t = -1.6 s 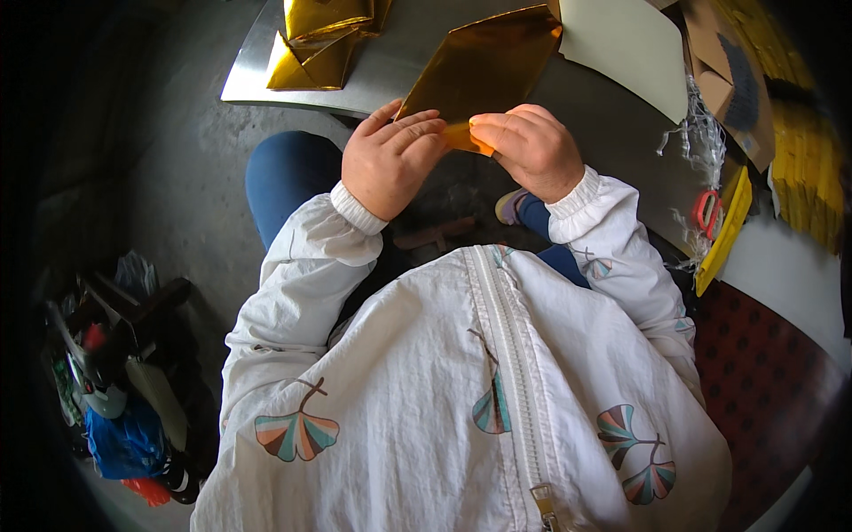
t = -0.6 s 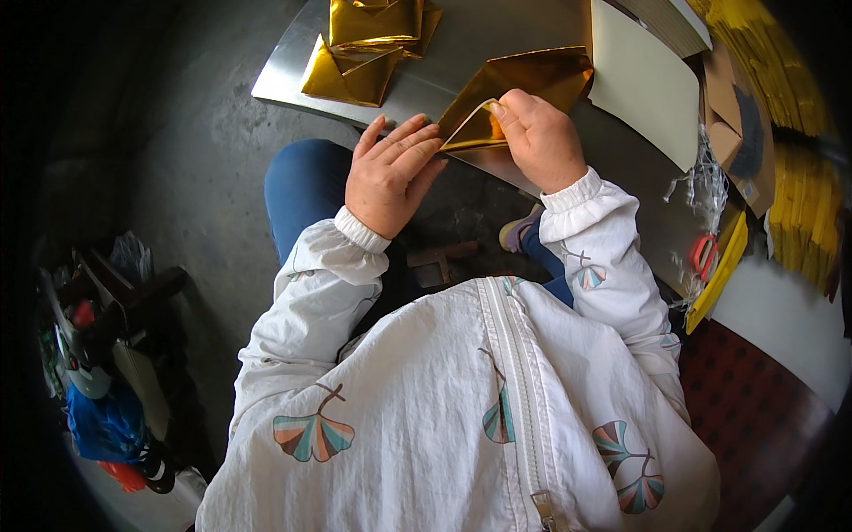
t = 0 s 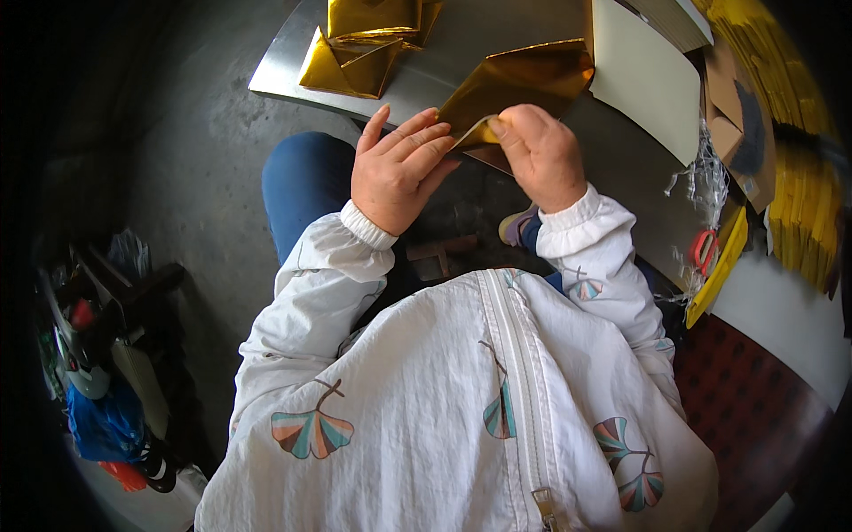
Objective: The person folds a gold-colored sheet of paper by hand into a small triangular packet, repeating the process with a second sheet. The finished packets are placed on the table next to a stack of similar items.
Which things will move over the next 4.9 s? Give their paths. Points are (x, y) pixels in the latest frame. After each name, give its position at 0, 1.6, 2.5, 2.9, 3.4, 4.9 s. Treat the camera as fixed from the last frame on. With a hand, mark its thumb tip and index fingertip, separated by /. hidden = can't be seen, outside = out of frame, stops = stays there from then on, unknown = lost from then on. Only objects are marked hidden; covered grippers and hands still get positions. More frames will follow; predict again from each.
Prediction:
gold foil paper sheet: (506, 88) (586, 194) (629, 248) (625, 250) (623, 251) (641, 138)
left hand: (446, 161)/(447, 140) (538, 168)/(479, 177) (619, 184)/(551, 186) (618, 182)/(554, 182) (617, 183)/(555, 185) (522, 106)/(505, 96)
right hand: (496, 121)/(503, 124) (619, 133)/(625, 84) (692, 182)/(683, 209) (694, 178)/(682, 207) (684, 174)/(678, 201) (729, 125)/(713, 128)

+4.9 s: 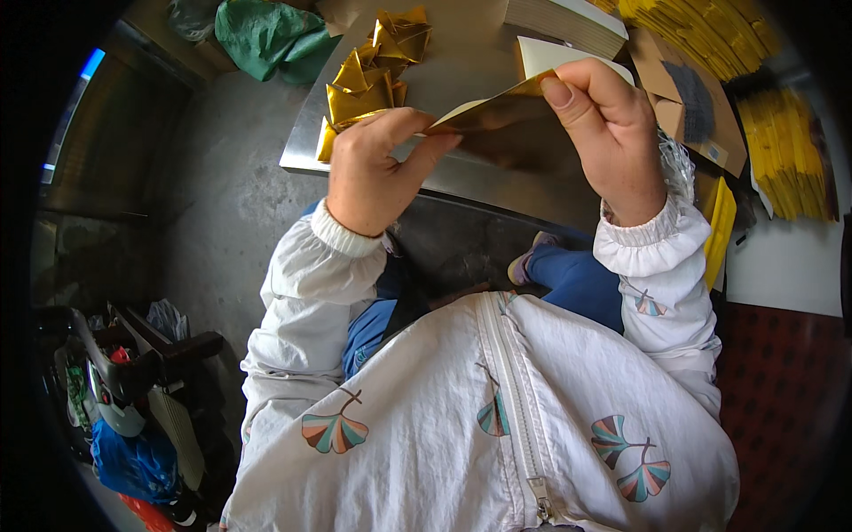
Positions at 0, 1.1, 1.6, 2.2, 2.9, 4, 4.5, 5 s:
gold foil paper sheet: (513, 126) (493, 150) (495, 147) (495, 150) (492, 152) (468, 153) (474, 152) (458, 154)
left hand: (446, 139)/(434, 136) (480, 208)/(480, 161) (472, 175)/(465, 136) (485, 181)/(485, 140) (480, 171)/(490, 133) (477, 170)/(472, 124) (482, 162)/(490, 121) (475, 174)/(470, 114)
right hand: (540, 83)/(548, 92) (468, 211)/(465, 202) (466, 213)/(466, 208) (470, 211)/(470, 209) (463, 222)/(463, 216) (457, 232)/(453, 226) (460, 233)/(456, 225) (451, 243)/(449, 232)

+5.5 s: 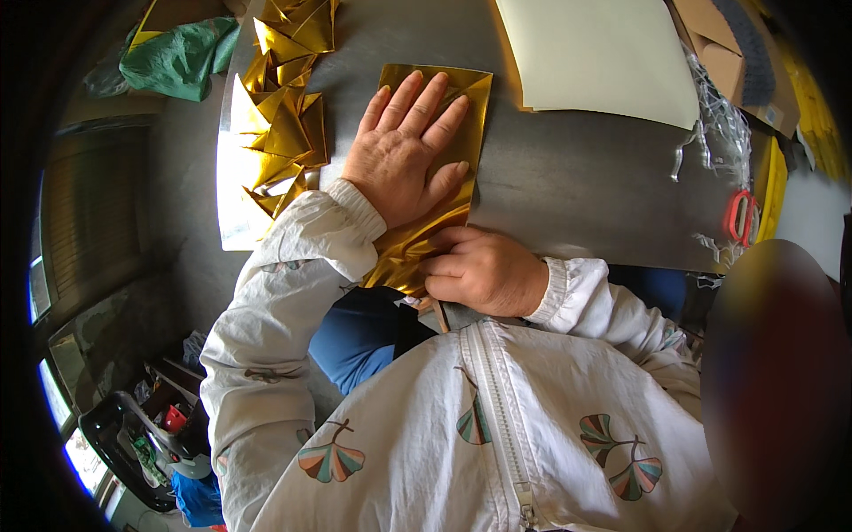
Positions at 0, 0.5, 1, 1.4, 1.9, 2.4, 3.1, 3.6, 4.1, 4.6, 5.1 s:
gold foil paper sheet: (429, 170) (430, 170) (429, 169) (423, 169) (427, 164) (430, 165) (421, 149) (435, 146) (410, 161) (419, 143) (438, 142)
left hand: (459, 163)/(460, 96) (475, 164)/(465, 87) (482, 105)/(467, 38) (356, 223)/(372, 125) (399, 245)/(389, 204) (410, 245)/(398, 185) (422, 243)/(400, 163) (424, 178)/(414, 120) (429, 290)/(413, 178) (430, 224)/(428, 155) (448, 253)/(442, 151)
right hand: (444, 297)/(439, 284) (441, 290)/(436, 282) (440, 288)/(432, 281) (429, 275)/(423, 271) (426, 260)/(420, 256) (427, 261)/(422, 256) (423, 254)/(414, 252) (430, 255)/(422, 250) (428, 254)/(420, 248) (443, 233)/(435, 224) (476, 231)/(467, 227)

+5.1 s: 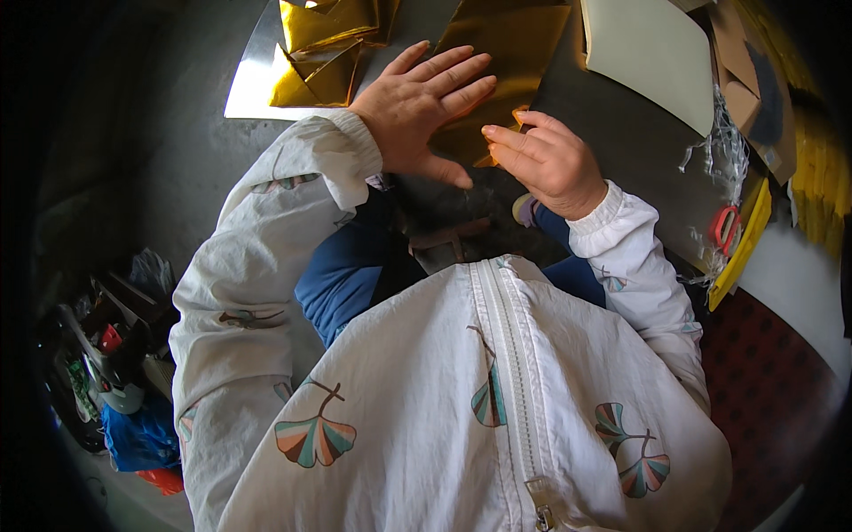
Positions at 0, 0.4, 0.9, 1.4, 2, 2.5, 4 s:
gold foil paper sheet: (495, 66) (491, 70) (495, 57) (491, 54) (498, 59) (494, 69) (480, 48)
left hand: (469, 173)/(492, 78) (448, 96)/(473, 59) (481, 108)/(495, 68) (464, 82)/(458, 34) (480, 96)/(488, 47) (454, 158)/(483, 101) (410, 163)/(419, 117)
right hand: (505, 157)/(498, 150) (506, 156)/(498, 148) (503, 162)/(499, 154) (499, 165)/(495, 155) (497, 164)/(491, 154) (502, 156)/(493, 145) (475, 59)/(489, 66)

